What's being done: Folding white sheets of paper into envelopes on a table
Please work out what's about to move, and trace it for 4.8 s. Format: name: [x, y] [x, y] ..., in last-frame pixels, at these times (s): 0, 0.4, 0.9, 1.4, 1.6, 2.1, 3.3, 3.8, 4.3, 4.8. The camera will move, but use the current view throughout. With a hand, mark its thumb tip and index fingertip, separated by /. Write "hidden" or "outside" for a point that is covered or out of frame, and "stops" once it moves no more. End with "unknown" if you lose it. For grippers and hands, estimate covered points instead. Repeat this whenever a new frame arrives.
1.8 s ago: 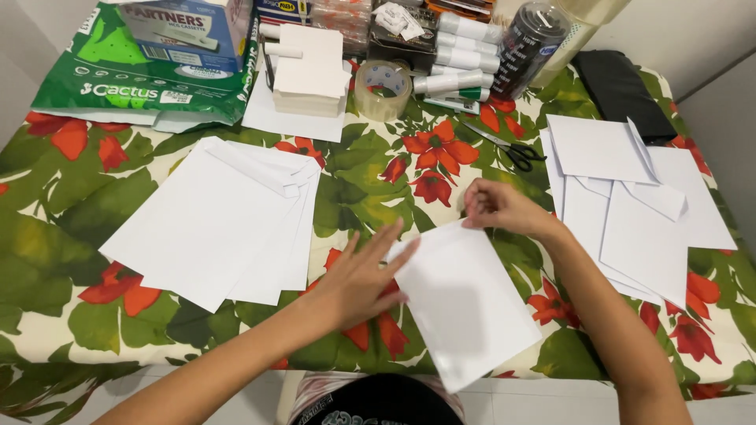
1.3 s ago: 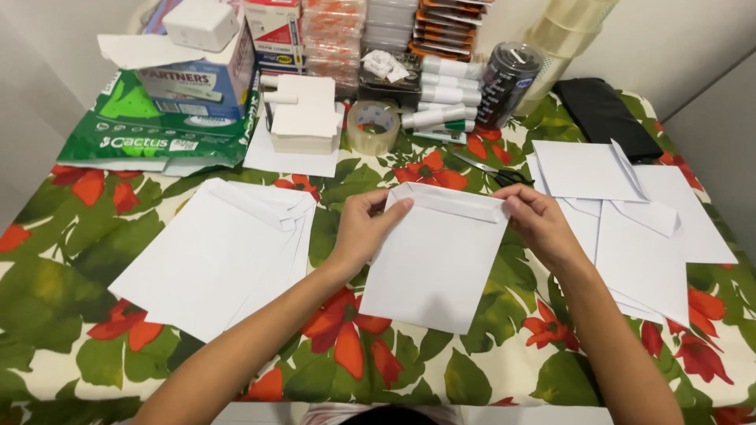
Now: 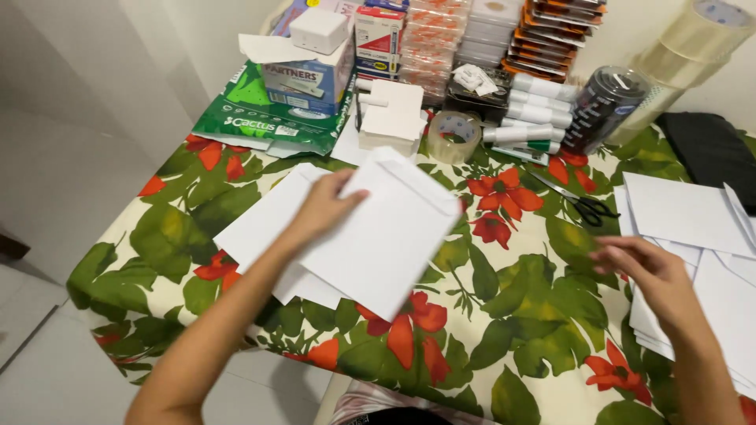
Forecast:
white folded paper envelope: [380, 233] [304, 234] [295, 226] stops
white folded paper envelope: [730, 316] [730, 316] outside [733, 318] outside [683, 336] [496, 300] [509, 296] [525, 288] [529, 273]
left hand: [366, 193]/[369, 182] [303, 208]/[294, 177] [472, 274]/[481, 247] [553, 317]/[564, 304] [589, 310]/[597, 303] [641, 245]/[639, 231] [469, 235]/[471, 225] [479, 229]/[482, 230] [525, 230]/[524, 231] [520, 212]/[519, 221]
right hand: [608, 252]/[596, 243] [682, 285]/[684, 272] outside outside outside [735, 355]/[749, 328] [529, 252]/[534, 236] [552, 253]/[557, 248] [532, 242]/[525, 234] [534, 233]/[529, 225]

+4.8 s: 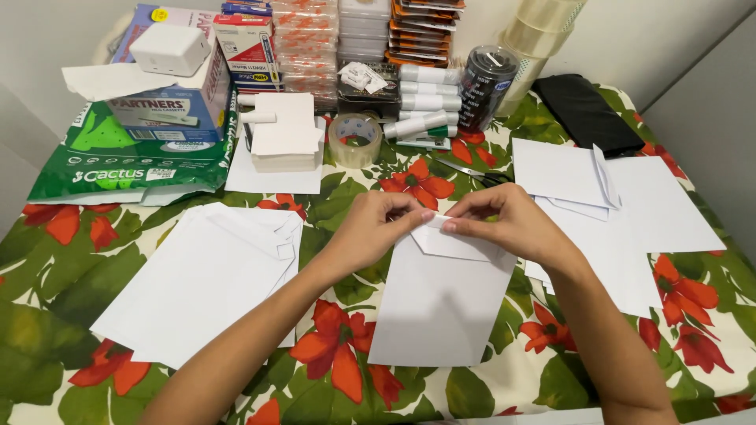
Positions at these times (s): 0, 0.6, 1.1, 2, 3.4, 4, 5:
white folded paper envelope: [442, 289] [443, 282] [445, 274] [440, 258] [439, 273] [439, 285] [415, 244]
left hand: [427, 215]/[429, 224] [433, 216]/[433, 217] [419, 200]/[422, 204] [410, 189]/[416, 194] [439, 205]/[440, 225] [439, 212]/[435, 228] [397, 180]/[399, 193]
right hand: [445, 233]/[440, 224] [449, 231]/[442, 215] [495, 215]/[486, 201] [501, 213]/[494, 207] [464, 230]/[465, 223] [455, 248]/[450, 242] [490, 222]/[480, 222]

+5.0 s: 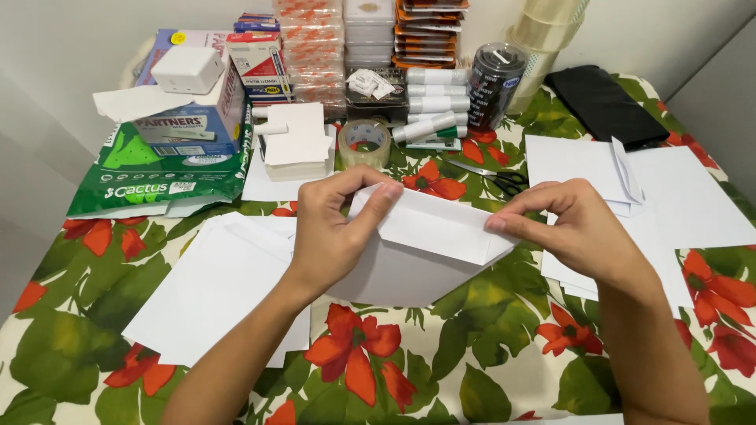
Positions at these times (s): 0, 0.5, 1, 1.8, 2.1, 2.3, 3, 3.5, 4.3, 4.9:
white folded paper envelope: [416, 248] [416, 257] [423, 244] [447, 266] [455, 262] [468, 267] [476, 312] [468, 319] [465, 323] [466, 312]
left hand: [393, 186]/[396, 199] [379, 176]/[383, 189] [382, 179]/[383, 189] [422, 207]/[412, 220] [411, 196]/[402, 213] [421, 215]/[411, 226] [411, 274]/[414, 246] [401, 309]/[410, 275] [402, 320]/[409, 279] [403, 256]/[394, 251]
right hand: [493, 224]/[484, 224] [514, 209]/[508, 205] [500, 234]/[496, 220] [449, 218]/[447, 218] [517, 187]/[513, 193] [526, 197]/[523, 200] [480, 237]/[479, 223] [428, 289]/[421, 268] [423, 271]/[425, 269] [421, 258]/[425, 256]

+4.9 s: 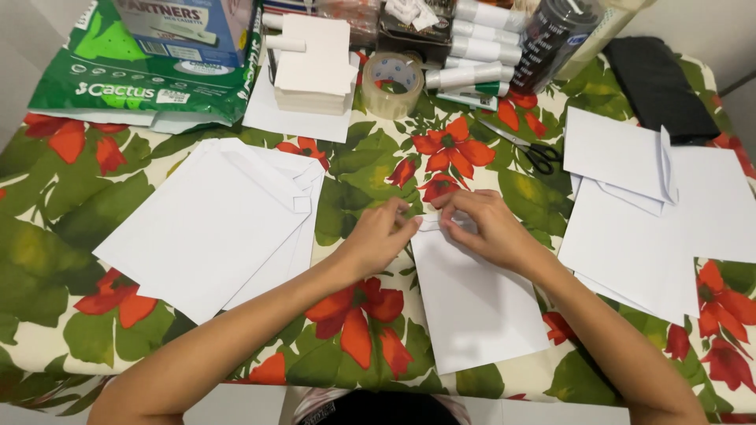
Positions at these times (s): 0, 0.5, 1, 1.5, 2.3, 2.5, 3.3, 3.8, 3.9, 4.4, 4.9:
white folded paper envelope: [478, 290] [506, 262] [541, 275] [535, 291] [542, 279] [537, 283] [509, 288] [506, 305] [504, 306] [509, 275] [490, 281]
left hand: [422, 221]/[409, 213] [477, 201]/[485, 194] [554, 199]/[545, 208] [566, 218]/[562, 223] [561, 216]/[557, 223] [558, 227]/[553, 224] [521, 214]/[519, 208] [518, 212]/[496, 220] [529, 224]/[495, 220] [487, 207]/[460, 220] [417, 282]/[409, 245]
right hand: [441, 226]/[445, 225] [497, 209]/[502, 207] [570, 233]/[584, 223] [574, 247]/[584, 246] [572, 230]/[587, 234] [567, 228]/[585, 233] [549, 212]/[544, 216] [543, 218]/[539, 224] [541, 221]/[534, 223] [544, 206]/[522, 200] [483, 214]/[476, 207]

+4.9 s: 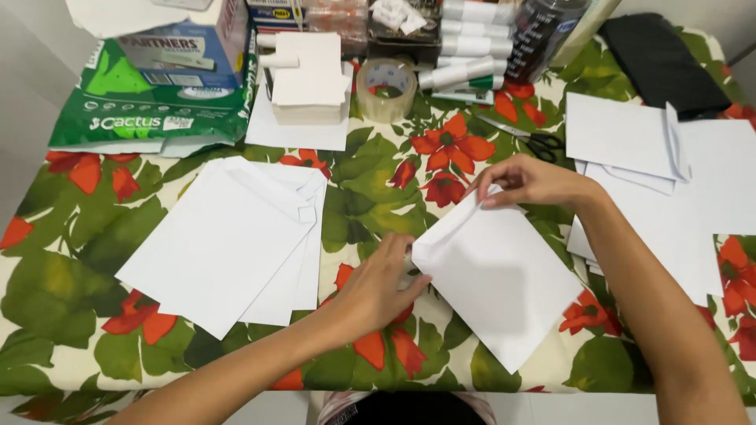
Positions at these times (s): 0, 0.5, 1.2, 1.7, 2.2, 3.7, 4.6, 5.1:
white folded paper envelope: [496, 276] [490, 275] [488, 272] [485, 271] [484, 271] [483, 272] [490, 275] [524, 271]
left hand: [423, 282]/[413, 247] [427, 323]/[421, 266] [429, 330]/[422, 261] [429, 329]/[422, 260] [427, 331]/[422, 261] [426, 331]/[421, 261] [471, 224]/[467, 213] [500, 216]/[497, 217]
right hand: [484, 210]/[477, 204] [460, 208]/[460, 203] [456, 209]/[464, 208] [455, 209]/[467, 209] [455, 210]/[465, 211] [462, 203]/[473, 201] [492, 200]/[500, 156] [540, 213]/[540, 218]

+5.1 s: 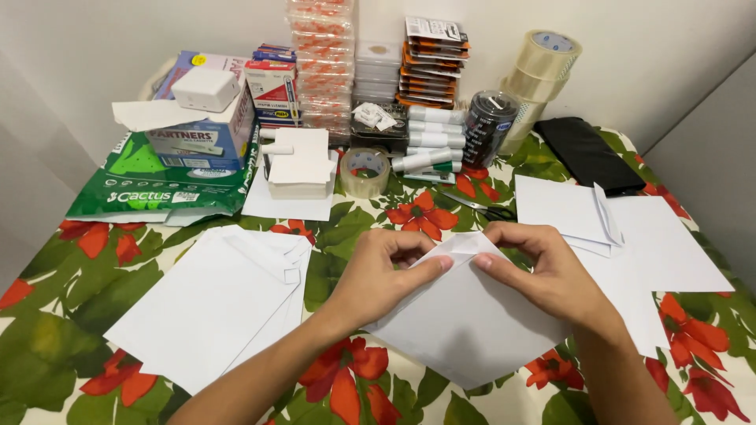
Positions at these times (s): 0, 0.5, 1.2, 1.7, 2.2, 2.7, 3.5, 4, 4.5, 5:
white folded paper envelope: [467, 309] [454, 314] [462, 268] [440, 257] [441, 257] [436, 257] [479, 308] [466, 306] stops
left hand: [444, 265]/[443, 266] [442, 269]/[439, 273] [409, 216]/[393, 234] [397, 194]/[381, 220] [397, 193]/[390, 210] [394, 197]/[390, 205] [413, 357]/[420, 293] [417, 377]/[416, 320] stops
right hand: [475, 262]/[476, 266] [481, 248]/[476, 263] [516, 203]/[521, 212] [508, 215]/[507, 216] [511, 225]/[509, 214] [504, 230]/[498, 217] [454, 246]/[448, 242] [439, 249]/[427, 252] [422, 264]/[430, 266] [420, 269]/[429, 269]

